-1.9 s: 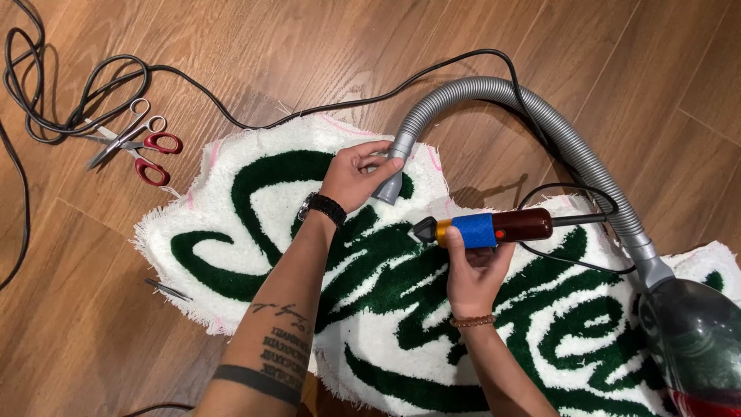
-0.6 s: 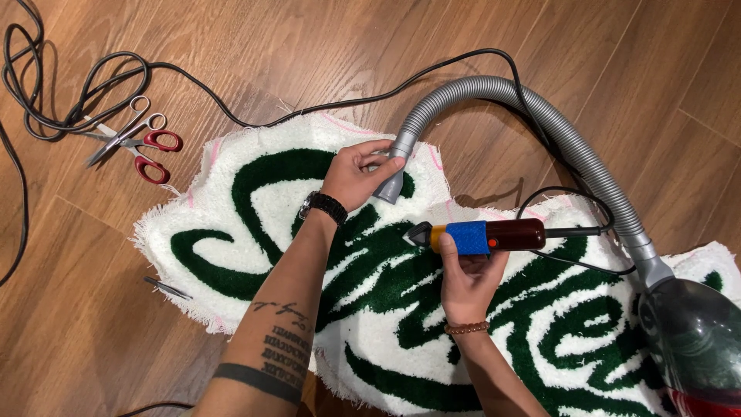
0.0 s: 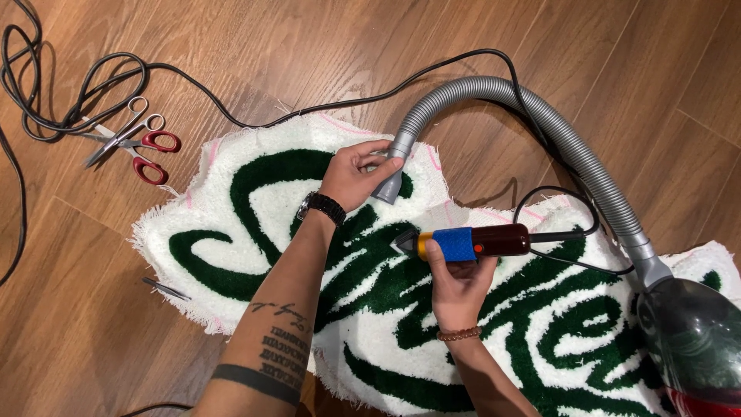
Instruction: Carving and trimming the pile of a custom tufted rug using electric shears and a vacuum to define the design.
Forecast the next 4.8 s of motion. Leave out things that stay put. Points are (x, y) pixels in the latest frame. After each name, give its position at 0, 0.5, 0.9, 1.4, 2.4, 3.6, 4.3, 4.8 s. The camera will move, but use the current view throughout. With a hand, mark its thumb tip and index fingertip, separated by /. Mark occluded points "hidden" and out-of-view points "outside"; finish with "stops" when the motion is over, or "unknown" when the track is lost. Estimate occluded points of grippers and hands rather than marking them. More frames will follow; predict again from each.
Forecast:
maroon electric shears with blue grip: (465, 243) (483, 203) (472, 201) (468, 205) (472, 222) (513, 230) (553, 231) (543, 228)
left hand: (402, 162)/(398, 147) (402, 162)/(399, 147) (403, 163)/(399, 147) (403, 163)/(399, 147) (403, 163)/(399, 147) (408, 170)/(405, 153) (415, 193)/(413, 176) (427, 203)/(423, 182)
right hand: (430, 244)/(469, 234) (444, 208)/(484, 192) (430, 205)/(473, 192) (425, 209)/(468, 198) (423, 220)/(469, 219) (463, 217)/(512, 217) (508, 211)/(550, 221) (506, 212)/(544, 222)

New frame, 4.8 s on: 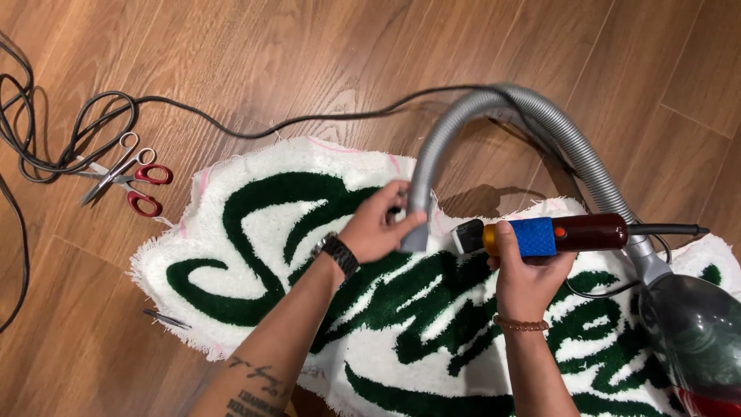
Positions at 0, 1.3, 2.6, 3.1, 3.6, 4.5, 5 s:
maroon electric shears with blue grip: (544, 236) (511, 268) (469, 260) (469, 262) (465, 263) (453, 271) (449, 268)
gray ribbed vacuum hose: (524, 101) (508, 149) (502, 126) (500, 124) stops
left hand: (424, 214)/(419, 192) (369, 254)/(371, 233) (381, 208)/(372, 188) stops
right hand: (506, 221)/(546, 230) (485, 263)/(497, 263) (441, 257)/(465, 245) (440, 259)/(464, 246) (436, 259)/(459, 247) (426, 269)/(447, 255) (423, 269)/(443, 253)

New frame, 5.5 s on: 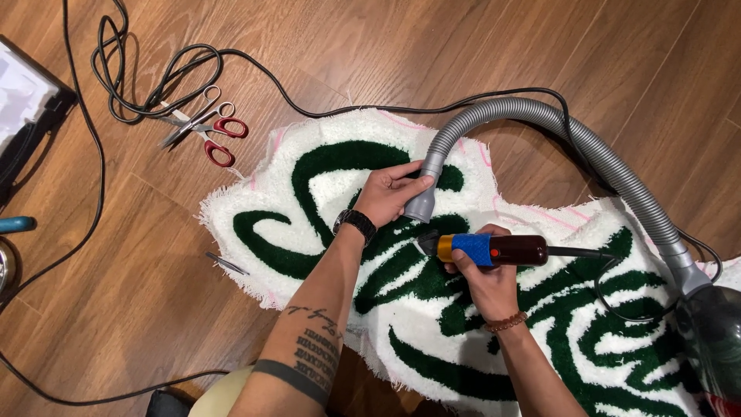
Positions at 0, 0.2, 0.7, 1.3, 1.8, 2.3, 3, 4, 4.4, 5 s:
maroon electric shears with blue grip: (484, 249) (480, 246) (482, 244) (469, 248) (479, 249) (468, 251) (471, 253) (465, 257) stops
right hand: (457, 249)/(478, 235) (455, 248)/(474, 233) (457, 249)/(476, 231) (443, 257)/(459, 236) (453, 252)/(473, 233) (441, 258)/(460, 239) (445, 257)/(466, 237) (438, 263)/(459, 242) (430, 267)/(451, 246) (434, 264)/(456, 244)

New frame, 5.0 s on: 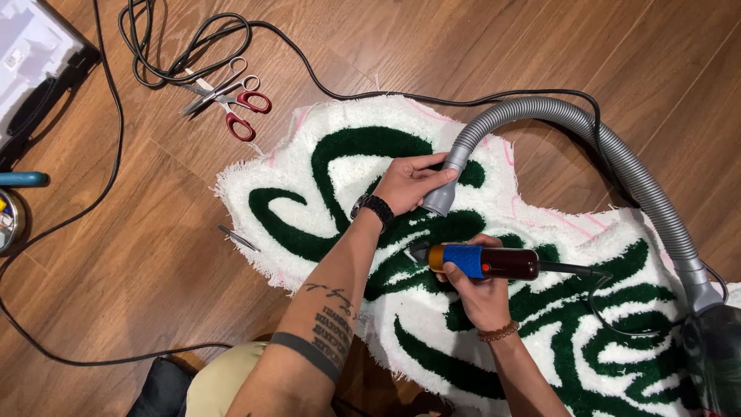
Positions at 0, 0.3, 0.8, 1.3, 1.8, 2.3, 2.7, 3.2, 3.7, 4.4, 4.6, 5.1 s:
maroon electric shears with blue grip: (476, 261) (469, 263) (459, 265) (460, 267) (456, 267) (449, 268) (454, 265) (442, 268) (529, 249) (566, 256) (572, 260) (613, 284)
gray ribbed vacuum hose: (585, 124) (584, 124) (584, 124) (582, 123) (581, 123) (576, 121) (574, 119) (576, 119) (551, 154) (560, 128) (543, 172) (590, 117)
left hand: (453, 174)/(447, 159) (453, 175)/(447, 158) (454, 175)/(447, 159) (455, 174)/(448, 158) (455, 176)/(449, 158) (453, 175)/(448, 158) (454, 174)/(449, 158) (454, 174)/(450, 158) (409, 225)/(408, 206) (441, 207)/(437, 189) (400, 256)/(397, 236) (497, 211)/(487, 189)
right hand: (448, 263)/(472, 245) (441, 265)/(463, 247) (431, 270)/(453, 248) (432, 271)/(456, 250) (428, 272)/(450, 249) (423, 273)/(444, 251) (426, 273)/(447, 249) (416, 279)/(436, 254) (502, 246)/(524, 230) (539, 248)/(565, 237) (543, 249)/(568, 240) (591, 275)/(610, 262)

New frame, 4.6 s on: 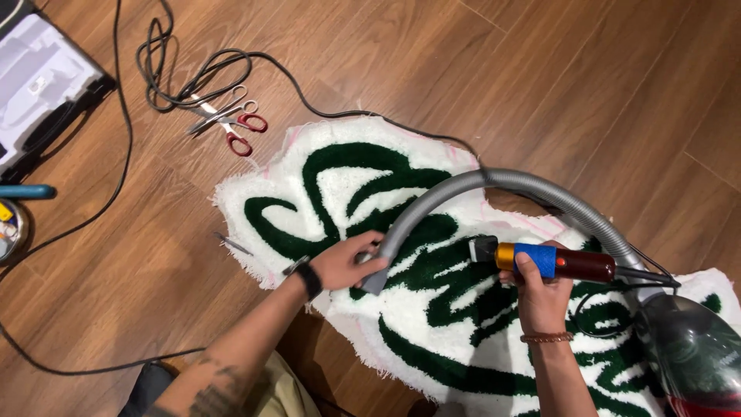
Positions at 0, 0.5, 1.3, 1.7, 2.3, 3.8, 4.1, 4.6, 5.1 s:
maroon electric shears with blue grip: (545, 261) (582, 281) (672, 365) (633, 366) (630, 330) (649, 197) (640, 195) (648, 193) (641, 195)
gray ribbed vacuum hose: (515, 181) (554, 132) (547, 147) (559, 149) (575, 135) (621, 110) (620, 109) (623, 106) (628, 105)
left hand: (388, 262)/(385, 244) (476, 218)/(467, 199) (452, 231)/(452, 219) (483, 265)/(478, 249) (521, 259)/(506, 243) (559, 200)/(540, 190) (560, 199)/(540, 189) (559, 197)/(542, 187) (566, 202)/(545, 189)
right hand: (519, 251)/(541, 243) (562, 273)/(579, 261) (653, 355)/(660, 339) (607, 353)/(628, 346) (601, 323)/(607, 326) (618, 205)/(643, 190) (611, 206)/(632, 189) (617, 204)/(642, 185) (611, 206)/(633, 187)

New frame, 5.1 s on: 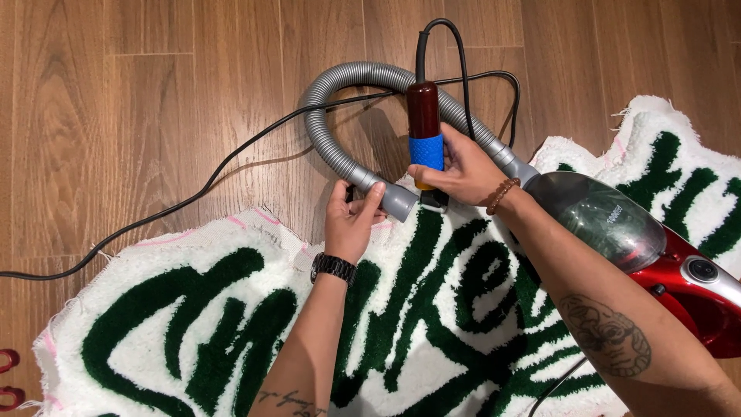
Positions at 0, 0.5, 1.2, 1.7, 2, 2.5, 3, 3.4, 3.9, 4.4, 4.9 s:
maroon electric shears with blue grip: (425, 144) (430, 147) (424, 156) (436, 139) (432, 138) (423, 142) (426, 138) (423, 143) (424, 157) (431, 156) (425, 175)
left hand: (381, 186)/(363, 180) (382, 185)/(361, 180) (385, 187)/(363, 180) (386, 188)/(366, 181) (385, 185)/(367, 180) (387, 184)/(367, 180) (387, 184)/(368, 180) (388, 186)/(368, 180) (389, 188)/(368, 182) (383, 203)/(353, 190) (377, 206)/(351, 196)
right hand: (411, 169)/(415, 139) (416, 173)/(421, 137) (410, 180)/(418, 148) (421, 165)/(428, 129) (419, 166)/(424, 127) (415, 169)/(418, 139) (416, 168)/(418, 132) (414, 171)/(417, 136) (413, 185)/(415, 152) (415, 185)/(425, 154) (408, 199)/(422, 171)

